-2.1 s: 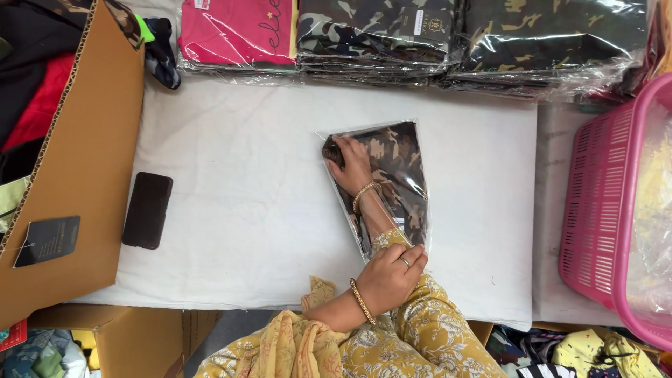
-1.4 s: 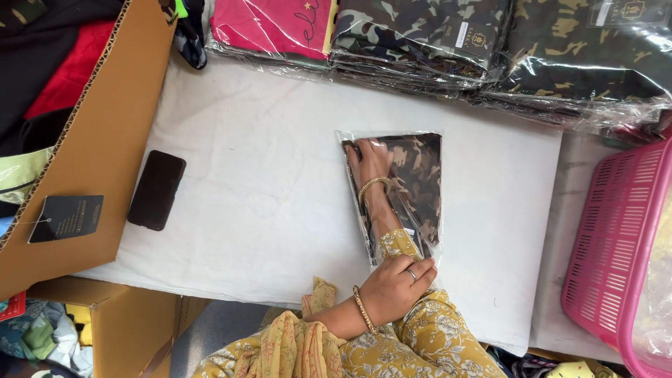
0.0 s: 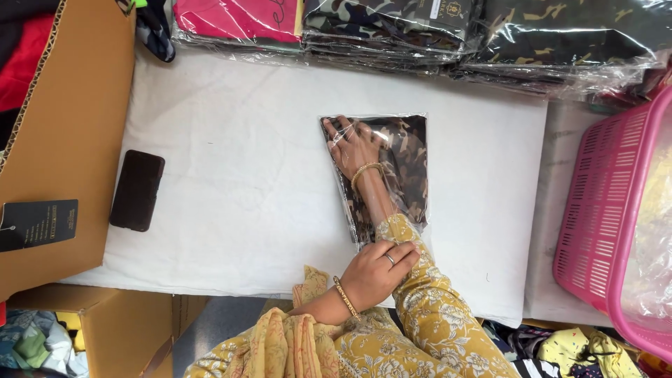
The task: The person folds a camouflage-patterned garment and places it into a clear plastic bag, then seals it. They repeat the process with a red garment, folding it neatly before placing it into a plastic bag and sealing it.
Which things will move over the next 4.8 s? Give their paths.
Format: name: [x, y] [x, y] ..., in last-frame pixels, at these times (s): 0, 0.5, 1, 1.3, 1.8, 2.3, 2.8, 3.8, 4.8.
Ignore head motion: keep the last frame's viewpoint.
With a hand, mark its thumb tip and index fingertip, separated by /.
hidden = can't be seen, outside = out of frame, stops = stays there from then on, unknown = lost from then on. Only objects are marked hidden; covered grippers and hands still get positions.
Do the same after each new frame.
folded brown camouflage garment: [386, 173] [386, 187] [382, 190] [380, 189] [389, 192] [393, 188] [394, 185] stops
clear plastic bag: [382, 181] [386, 200] [382, 202] [380, 201] [389, 203] [393, 196] [394, 193] stops
left hand: [406, 266]/[416, 253] [345, 247]/[334, 224] [357, 237]/[342, 221] [350, 235]/[341, 226] [372, 269]/[373, 246] [372, 267]/[378, 249] [373, 234]/[386, 224] [377, 238]/[386, 224] [380, 229]/[377, 222]
right hand: [331, 144]/[327, 122] [392, 247]/[400, 222] [395, 256]/[403, 241] [389, 231]/[394, 214] [377, 279]/[394, 263] [397, 267]/[400, 252] [377, 273]/[386, 254] [392, 249]/[395, 244] [390, 262]/[392, 259]

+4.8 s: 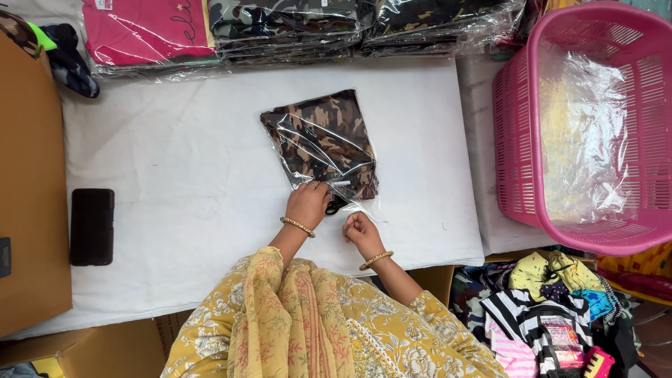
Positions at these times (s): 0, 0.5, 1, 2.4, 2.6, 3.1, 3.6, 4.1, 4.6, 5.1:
left hand: [328, 196]/[325, 191] [327, 189]/[323, 187] [324, 199]/[325, 190] [295, 259]/[307, 249] [314, 227]/[320, 211] [327, 157]/[317, 133] [312, 135]/[297, 110] [321, 167]/[317, 140] [309, 179]/[280, 168] [373, 223]/[366, 185]
right hand: [349, 226]/[350, 223] [341, 223]/[344, 223] [329, 207]/[330, 203] [355, 257]/[350, 248] [370, 193]/[368, 173] [346, 140]/[355, 116] [325, 125]/[332, 98] [332, 162]/[336, 134] [333, 186]/[336, 163] [393, 169]/[368, 167]

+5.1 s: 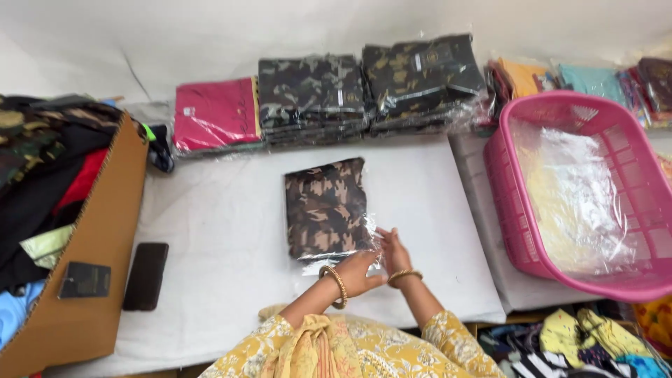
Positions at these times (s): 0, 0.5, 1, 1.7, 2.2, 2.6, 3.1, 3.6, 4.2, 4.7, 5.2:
folded brown camouflage garment: [327, 210] [325, 213] [326, 209] [334, 212] [333, 214] [329, 217] [328, 203] [327, 212] [327, 214] [325, 211] [343, 199]
clear plastic bag: [329, 218] [326, 223] [330, 222] [337, 215] [335, 214] [332, 222] [331, 212] [328, 222] [328, 218] [327, 213] [345, 201]
left hand: [378, 273]/[370, 240] [305, 263]/[292, 226] [304, 283]/[301, 254] [357, 252]/[360, 245] [352, 261]/[357, 252] [333, 277]/[317, 244] [307, 257]/[307, 231] [277, 283]/[299, 269] [285, 249]/[283, 254] [327, 268]/[334, 256] [328, 232]/[329, 217]
right hand: [394, 228]/[374, 228] [363, 252]/[364, 246] [396, 252]/[395, 249] [328, 208]/[336, 190] [334, 190]/[350, 172] [327, 202]/[342, 181] [339, 259]/[350, 235] [374, 274]/[360, 262] [371, 249]/[373, 257] [365, 245]/[368, 248] [407, 216]/[405, 214]

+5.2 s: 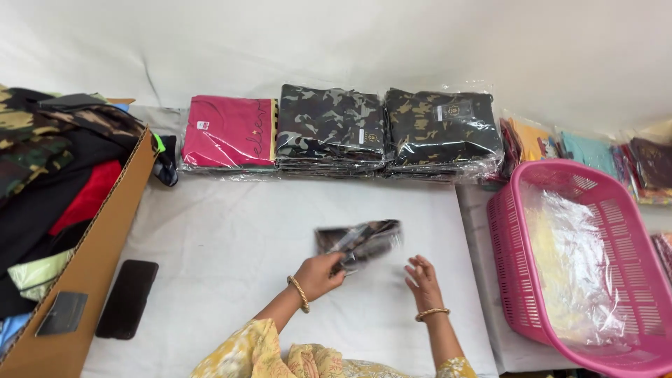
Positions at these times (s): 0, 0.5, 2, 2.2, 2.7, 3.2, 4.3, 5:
folded brown camouflage garment: [359, 244] [333, 267] [331, 117] [330, 116] [329, 125] stops
clear plastic bag: [359, 245] [333, 268] [331, 117] [330, 116] [329, 125] stops
red t-shirt: [88, 195] [88, 195] [88, 195] [88, 195] [88, 195] [88, 195] [372, 252] [400, 271]
green camouflage trousers: [32, 163] [32, 163] [32, 163] [32, 163] [32, 163] [32, 163] [32, 163] [8, 193]
left hand: [340, 276]/[342, 260] [295, 270]/[295, 267] [306, 115]/[298, 92] [315, 114]/[305, 99] [166, 214]/[149, 188] outside [253, 300]/[247, 280] [109, 206]/[116, 209]
right hand: [418, 266]/[414, 261] [375, 288]/[376, 279] [350, 125]/[354, 108] [350, 121]/[354, 107] [358, 332]/[359, 307] [355, 341]/[352, 318] [458, 284]/[452, 283] [588, 313]/[576, 298]

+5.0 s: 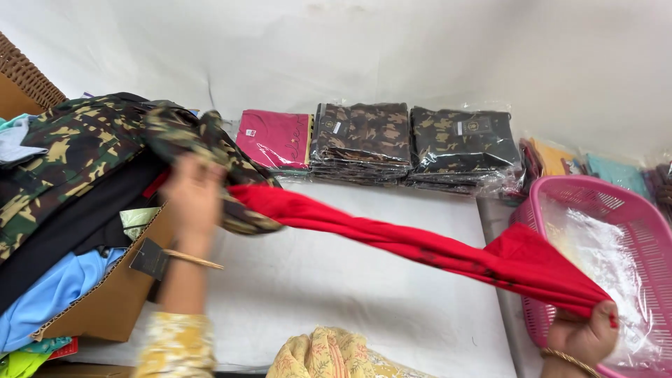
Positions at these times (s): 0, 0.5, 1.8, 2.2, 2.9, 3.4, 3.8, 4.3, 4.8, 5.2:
red t-shirt: [420, 247] [407, 290] [414, 212] [394, 281] [316, 311] [347, 251] [341, 251] [340, 267] [349, 277] [347, 259]
green camouflage trousers: [110, 147] [133, 176] stops
left hand: [189, 160]/[191, 165] [142, 175]/[147, 162] [271, 197]/[284, 190] [435, 264]/[439, 208] [174, 240]/[165, 215] [267, 178]/[252, 162] [255, 280]/[229, 274] [247, 312]/[230, 310] [238, 338]/[233, 320] [224, 287]/[225, 283]
right hand: [601, 306]/[589, 293] [474, 296]/[499, 288] [548, 216]/[540, 198] [446, 248]/[438, 241] [524, 331]/[516, 329] [486, 218]/[487, 213] [425, 314]/[441, 314] [465, 333]/[472, 328] [477, 347]/[475, 336] [481, 303]/[476, 302]

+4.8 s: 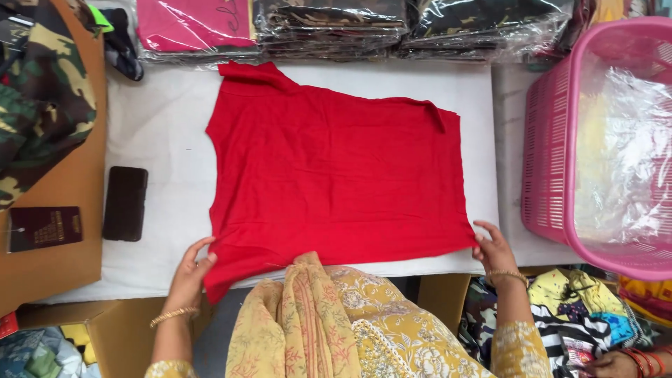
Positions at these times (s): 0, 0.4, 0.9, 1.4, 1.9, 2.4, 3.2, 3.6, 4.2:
red t-shirt: [336, 176] [332, 157] [341, 156] [336, 162] [340, 165] stops
left hand: [220, 256]/[213, 237] [192, 207]/[193, 201] [225, 220]/[220, 212] [210, 231]/[205, 230] [236, 204]/[227, 204] [285, 223]/[278, 198] [217, 230]/[208, 227] [293, 235]/[290, 211] [280, 215]/[270, 190]
right hand: [476, 235]/[474, 224] [487, 192]/[480, 190] [462, 206]/[467, 206] [470, 213]/[478, 211] [424, 213]/[436, 200] [373, 224]/[380, 199] [464, 229]/[470, 232] [391, 221]/[399, 201] [420, 209]/[434, 187]

